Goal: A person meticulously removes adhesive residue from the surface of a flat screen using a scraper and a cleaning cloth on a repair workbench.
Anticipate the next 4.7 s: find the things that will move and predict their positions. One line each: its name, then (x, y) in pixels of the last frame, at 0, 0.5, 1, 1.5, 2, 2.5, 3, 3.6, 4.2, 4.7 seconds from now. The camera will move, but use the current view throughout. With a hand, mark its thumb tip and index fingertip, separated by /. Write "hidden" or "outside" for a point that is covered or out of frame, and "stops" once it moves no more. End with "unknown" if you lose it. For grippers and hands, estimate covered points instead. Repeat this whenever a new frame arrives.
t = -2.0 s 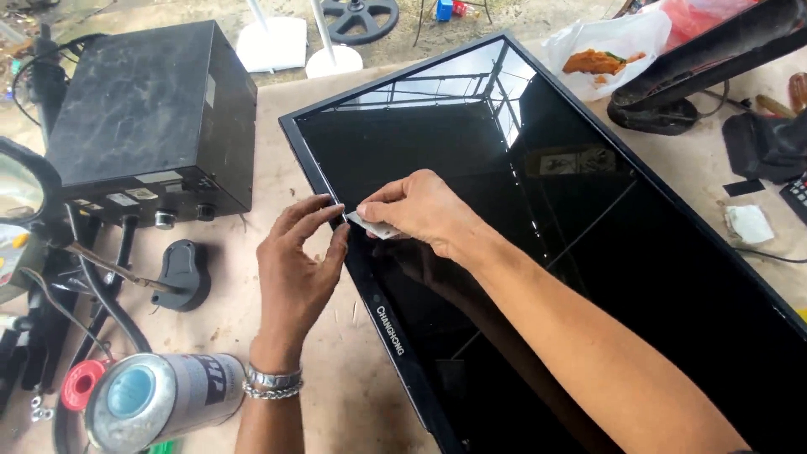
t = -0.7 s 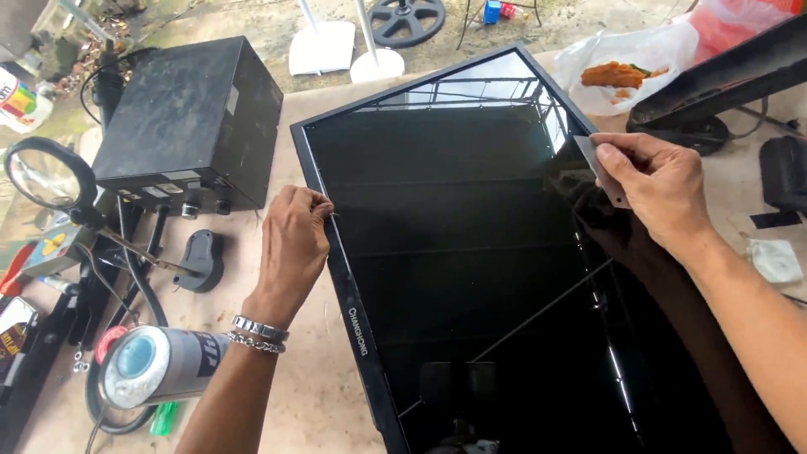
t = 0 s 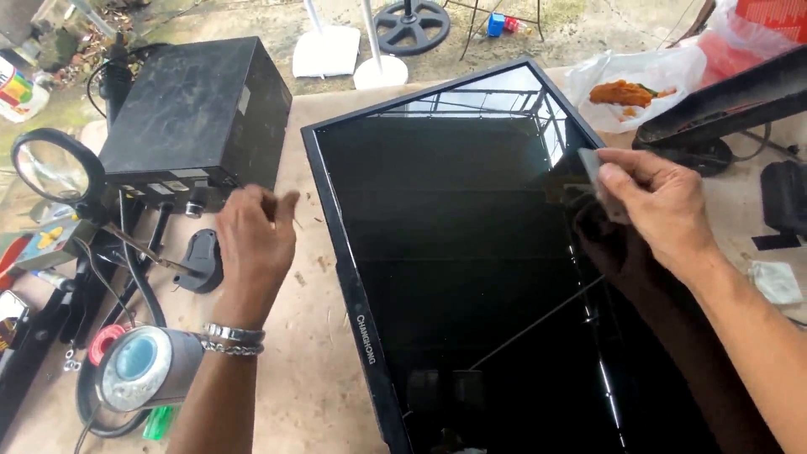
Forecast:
flat metal scraper blade: (603, 184) (369, 179) (341, 154) (338, 163) (353, 184) (349, 166) (345, 168) (348, 186) (353, 205) (359, 219)
left hand: (294, 193)/(280, 212) (325, 245)/(326, 216) (321, 247)/(326, 214) stops
right hand: (597, 177)/(591, 155) (383, 173)/(369, 168) (341, 151)/(337, 147) (329, 149)/(331, 151) (332, 158)/(329, 154) (349, 157)/(343, 153) (346, 156)/(335, 156) (349, 170)/(338, 170) (355, 193)/(343, 194) (361, 205)/(351, 203)

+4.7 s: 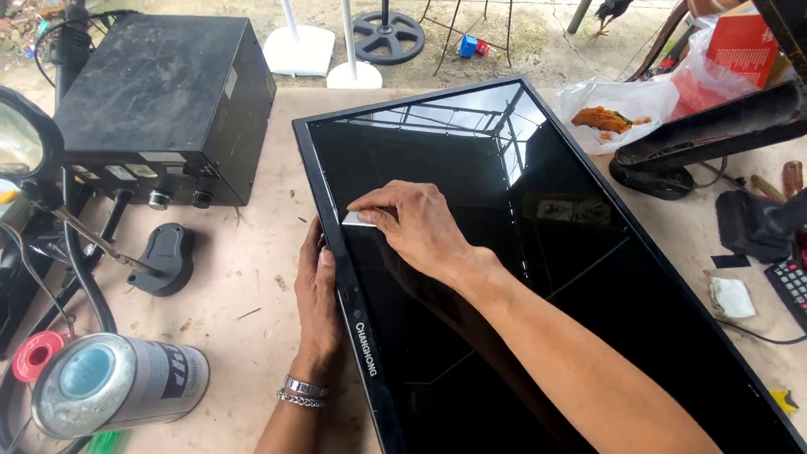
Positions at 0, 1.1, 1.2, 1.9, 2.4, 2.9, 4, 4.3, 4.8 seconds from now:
flat metal scraper blade: (358, 219) (346, 208) (349, 214) (356, 227) (350, 225) (355, 236) (359, 241) (353, 234) (353, 229)
right hand: (362, 204)/(349, 202) (344, 201)/(338, 196) (346, 205)/(340, 200) (360, 222)/(358, 211) (357, 220)/(351, 212) (354, 222)/(350, 215) (351, 219)/(354, 215) (352, 213)/(352, 207) (348, 211)/(345, 204)

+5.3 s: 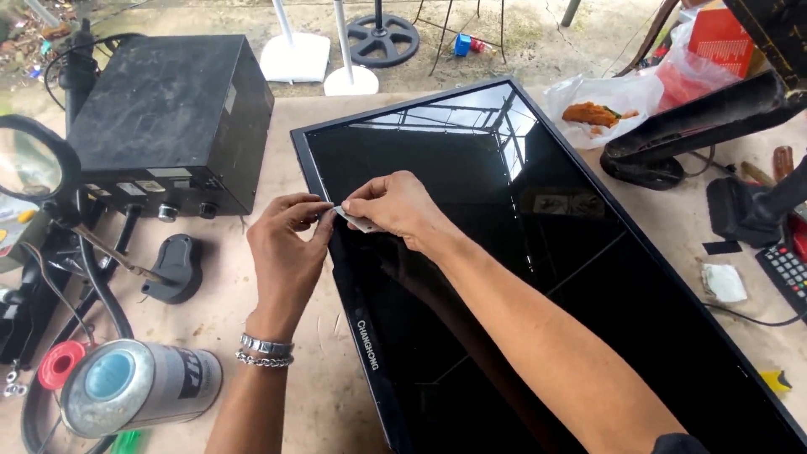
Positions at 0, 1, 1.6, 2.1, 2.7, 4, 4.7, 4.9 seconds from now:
flat metal scraper blade: (357, 221) (348, 229) (348, 223) (348, 225) (343, 218) (333, 194) stops
left hand: (334, 214)/(332, 201) (324, 193)/(324, 195) (323, 184)/(323, 187) (291, 171)/(296, 165) (307, 193)/(305, 172) (314, 216)/(307, 191) stops
right hand: (345, 209)/(346, 205) (340, 206)/(343, 200) (339, 201)/(343, 194) (342, 204)/(344, 198) (341, 199)/(340, 194) (336, 203)/(335, 186) (327, 190)/(325, 180) (325, 183)/(323, 174)

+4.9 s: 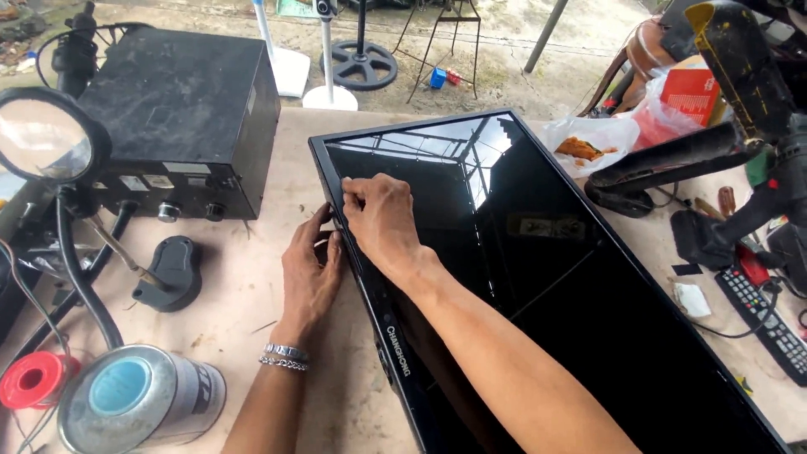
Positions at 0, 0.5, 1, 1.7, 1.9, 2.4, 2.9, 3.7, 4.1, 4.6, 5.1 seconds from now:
flat metal scraper blade: (354, 202) (358, 212) (363, 222) (370, 235) (367, 235) (364, 231) (369, 223) (373, 218) (368, 230) stops
left hand: (338, 231)/(328, 204) (341, 235)/(331, 205) (338, 234)/(328, 204) (341, 232)/(330, 204) (341, 233)/(331, 204) (341, 233)/(331, 205) (343, 233)/(331, 204) (342, 233)/(332, 204) (342, 233)/(331, 204) (340, 232)/(330, 202) (336, 222)/(352, 194)
right hand: (348, 194)/(344, 185) (346, 187)/(340, 177) (360, 216)/(350, 207) (377, 226)/(372, 211) (371, 226)/(367, 216) (365, 220)/(361, 209) (372, 215)/(368, 205) (372, 209)/(370, 203) (373, 219)/(368, 212) stops

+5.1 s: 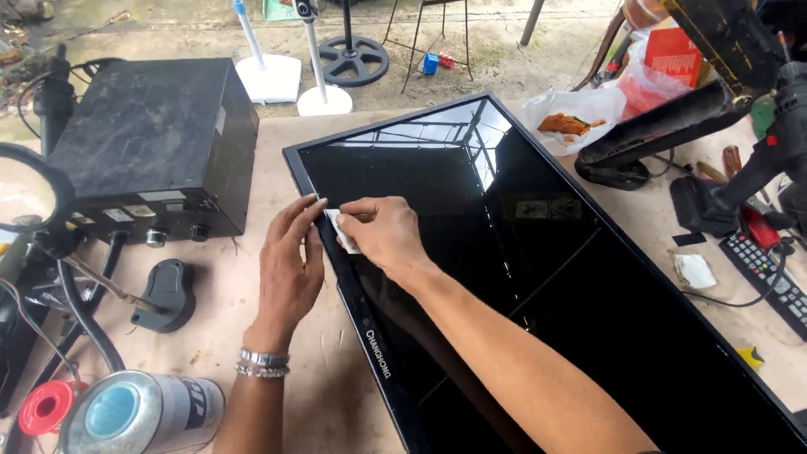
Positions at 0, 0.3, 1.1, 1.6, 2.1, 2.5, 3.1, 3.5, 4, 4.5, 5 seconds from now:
flat metal scraper blade: (342, 232) (341, 227) (348, 229) (341, 220) (342, 212) (348, 230) (346, 223) (347, 226) (350, 221) (344, 204) (351, 217)
left hand: (311, 226)/(323, 197) (303, 214)/(327, 191) (297, 218)/(310, 188) (300, 220)/(312, 190) (299, 221)/(313, 191) (300, 223)/(314, 191) (313, 216)/(329, 197) (317, 214)/(329, 197) (327, 215)/(336, 202) (321, 201)/(329, 191) (292, 202)/(296, 195)
right hand: (344, 219)/(342, 209) (343, 216)/(340, 206) (350, 220)/(342, 211) (341, 209)/(334, 200) (344, 204)/(340, 194) (346, 221)/(342, 213) (345, 213)/(343, 204) (347, 216)/(343, 206) (344, 210)/(342, 203) (338, 191)/(336, 186) (350, 209)/(344, 201)

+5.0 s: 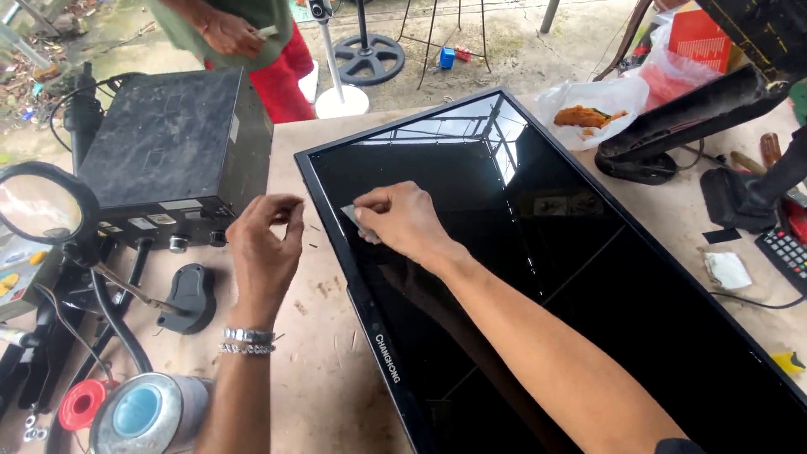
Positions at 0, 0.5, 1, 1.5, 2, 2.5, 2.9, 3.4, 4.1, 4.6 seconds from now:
flat metal scraper blade: (359, 222) (349, 227) (346, 218) (343, 222) (348, 226) (345, 218) (342, 198) (337, 203) (357, 222) (353, 219)
left hand: (301, 209)/(304, 202) (320, 248)/(320, 236) (322, 250)/(322, 237) (322, 251)/(323, 236) (322, 251)/(323, 238) (324, 252)/(324, 238) (324, 251)/(324, 238) (324, 252)/(323, 240) (323, 253)/(324, 241) (302, 241)/(315, 218)
right hand: (358, 214)/(352, 206) (352, 218)/(345, 210) (342, 210)/(342, 202) (338, 215)/(335, 204) (349, 216)/(343, 207) (345, 206)/(338, 199) (344, 196)/(345, 184) (337, 196)/(332, 183) (361, 213)/(356, 202) (351, 210)/(347, 201)

